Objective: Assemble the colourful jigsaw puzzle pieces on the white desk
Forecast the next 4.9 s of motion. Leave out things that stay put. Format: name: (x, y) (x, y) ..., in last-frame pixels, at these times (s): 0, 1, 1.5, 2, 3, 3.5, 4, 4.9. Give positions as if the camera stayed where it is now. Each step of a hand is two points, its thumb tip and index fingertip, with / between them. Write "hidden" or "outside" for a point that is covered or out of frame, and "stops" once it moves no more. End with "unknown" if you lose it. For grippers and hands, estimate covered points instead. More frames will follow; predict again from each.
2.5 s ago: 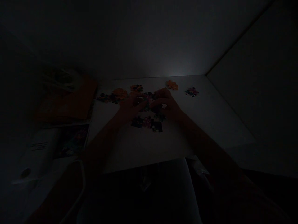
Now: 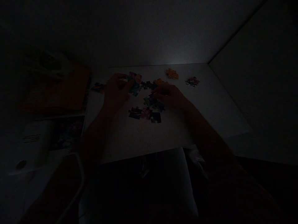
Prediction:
teal jigsaw piece: (136, 89) (144, 91) (143, 91) (143, 91) (144, 90) (144, 89) (145, 87) (148, 90)
teal and pink jigsaw piece: (135, 78) (156, 79) (156, 79) (156, 80) (154, 81) (154, 80) (153, 84) (153, 88)
green and dark jigsaw piece: (149, 101) (146, 111) (146, 111) (146, 111) (146, 111) (146, 111) (146, 111) hidden
left hand: (135, 81)/(128, 79) (141, 91)/(140, 87) (139, 89)/(139, 85) (140, 90)/(140, 87) (140, 93)/(140, 86) (140, 92)/(140, 85) (137, 89)/(138, 84) (145, 94)/(145, 88)
right hand: (151, 97)/(151, 95) (159, 83)/(164, 88) (157, 83)/(161, 88) (158, 84)/(162, 87) (156, 86)/(159, 79) (157, 86)/(159, 78) (156, 89)/(154, 80) (152, 91)/(155, 91)

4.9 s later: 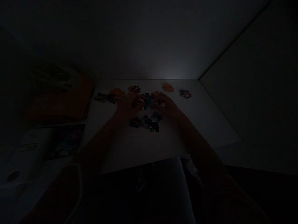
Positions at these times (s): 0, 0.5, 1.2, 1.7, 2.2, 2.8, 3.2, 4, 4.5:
teal jigsaw piece: (148, 101) (183, 93) hidden hidden hidden hidden hidden hidden hidden
orange-topped stack of jigsaw pieces: (168, 87) (168, 87) (166, 89) (171, 96) (174, 99) (177, 102) (170, 105) (152, 112) (148, 107)
dark blue and red jigsaw pieces: hidden hidden hidden hidden (151, 96) (139, 95) (135, 93) (136, 93) (144, 105)
left hand: (145, 104)/(145, 99) (140, 99)/(139, 96) (141, 97)/(138, 97) (141, 98)/(139, 98) (142, 93)/(143, 99) (137, 94)/(135, 96) (134, 91)/(129, 93) (136, 88)/(131, 92) (145, 104)/(142, 104)
right hand: (151, 102)/(153, 102) (179, 95)/(187, 90) (159, 93)/(166, 93) (164, 100)/(173, 94) (151, 98)/(153, 95) (169, 93)/(170, 87) unknown

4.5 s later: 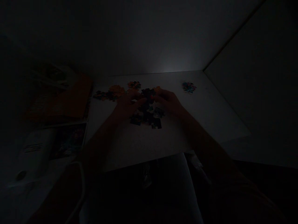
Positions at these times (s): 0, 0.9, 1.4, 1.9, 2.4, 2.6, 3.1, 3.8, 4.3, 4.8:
orange-topped stack of jigsaw pieces: (149, 103) (148, 100) (155, 94) hidden hidden hidden hidden hidden hidden hidden
dark blue and red jigsaw pieces: (145, 101) (142, 103) (138, 94) (139, 95) (141, 95) hidden hidden hidden hidden hidden
dark blue jigsaw piece: hidden hidden hidden hidden (152, 90) (152, 93) (147, 97) (200, 77) stops
left hand: (146, 100)/(143, 100) (147, 101)/(146, 101) (135, 90)/(132, 91) (138, 91)/(135, 92) (138, 95)/(137, 92) (134, 92)/(133, 90) (144, 95)/(142, 95) (137, 86)/(135, 94) (136, 87)/(135, 93) (145, 94)/(145, 95)
right hand: (150, 97)/(155, 101) (151, 97)/(154, 99) (155, 91)/(156, 97) (171, 85)/(175, 85) (156, 89)/(158, 94) (155, 93)/(158, 97) (149, 97)/(153, 100) (158, 93)/(162, 89) (155, 96)/(161, 91) (150, 99)/(152, 98)

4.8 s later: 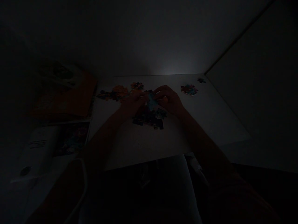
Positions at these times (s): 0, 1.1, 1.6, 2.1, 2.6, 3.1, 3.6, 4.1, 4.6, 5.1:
turquoise jigsaw piece: (151, 100) (143, 96) (153, 97) (172, 93) (188, 90) hidden hidden hidden hidden hidden
orange-backed jigsaw piece: hidden hidden hidden (166, 100) (166, 100) (166, 100) (165, 101) (152, 108) (152, 108) hidden
dark jigsaw piece with orange back: hidden (150, 93) (150, 93) (150, 93) (150, 93) (150, 93) (150, 93) (150, 93) (150, 96) (148, 106)
left hand: (148, 96)/(148, 96) (139, 93)/(135, 89) (140, 90)/(139, 93) (141, 93)/(138, 91) (152, 104)/(147, 96) (144, 92)/(139, 90) (142, 93)/(139, 91) (139, 91)/(136, 92) (137, 103)/(136, 94) (137, 102)/(135, 93)

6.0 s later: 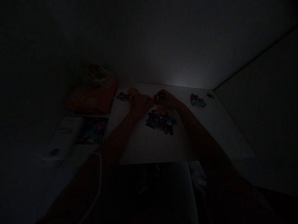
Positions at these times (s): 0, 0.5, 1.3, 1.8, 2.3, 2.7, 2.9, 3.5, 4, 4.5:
orange and black stack of jigsaw pieces: (157, 98) (171, 103) (172, 102) (174, 98) (175, 100) (177, 99) (172, 102) (166, 100) (171, 96) (176, 92)
orange-backed jigsaw piece: hidden (162, 103) (165, 102) (168, 97) (159, 98) (160, 115) stops
left hand: (151, 103)/(149, 100) (151, 104)/(151, 99) (161, 113)/(159, 111) (156, 103)/(154, 103) (155, 94)/(152, 98) (161, 109)/(159, 107) (162, 105)/(159, 104) (159, 100)/(157, 102) (150, 92)/(149, 94) (152, 95)/(151, 94)
right hand: (154, 102)/(156, 96) (166, 107)/(168, 101) (164, 107)/(168, 101) (165, 103)/(169, 96) (169, 98)/(167, 93) (171, 96)/(173, 93) (167, 99)/(169, 97) (165, 98)/(167, 99) (172, 94)/(172, 96) (175, 91)/(177, 95)

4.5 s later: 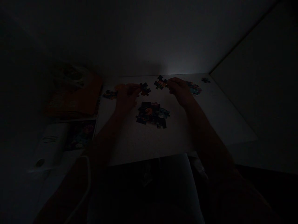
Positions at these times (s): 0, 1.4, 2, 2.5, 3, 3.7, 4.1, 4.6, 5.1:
dark jigsaw piece with orange back: (145, 89) (143, 103) (143, 103) (143, 103) hidden hidden hidden hidden hidden
bunch of multicoloured jigsaw pieces: hidden hidden hidden (124, 90) (139, 94) (148, 86) (147, 87) (148, 87) (146, 90)
left hand: (140, 90)/(139, 88) (136, 101)/(128, 93) unknown
right hand: (163, 82)/(167, 85) (179, 84)/(182, 80) (172, 86)/(173, 85) (167, 88)/(168, 86) (148, 99)/(148, 91) (151, 88)/(153, 91) (147, 90)/(151, 92) (149, 89)/(154, 91) (148, 92)/(150, 91)

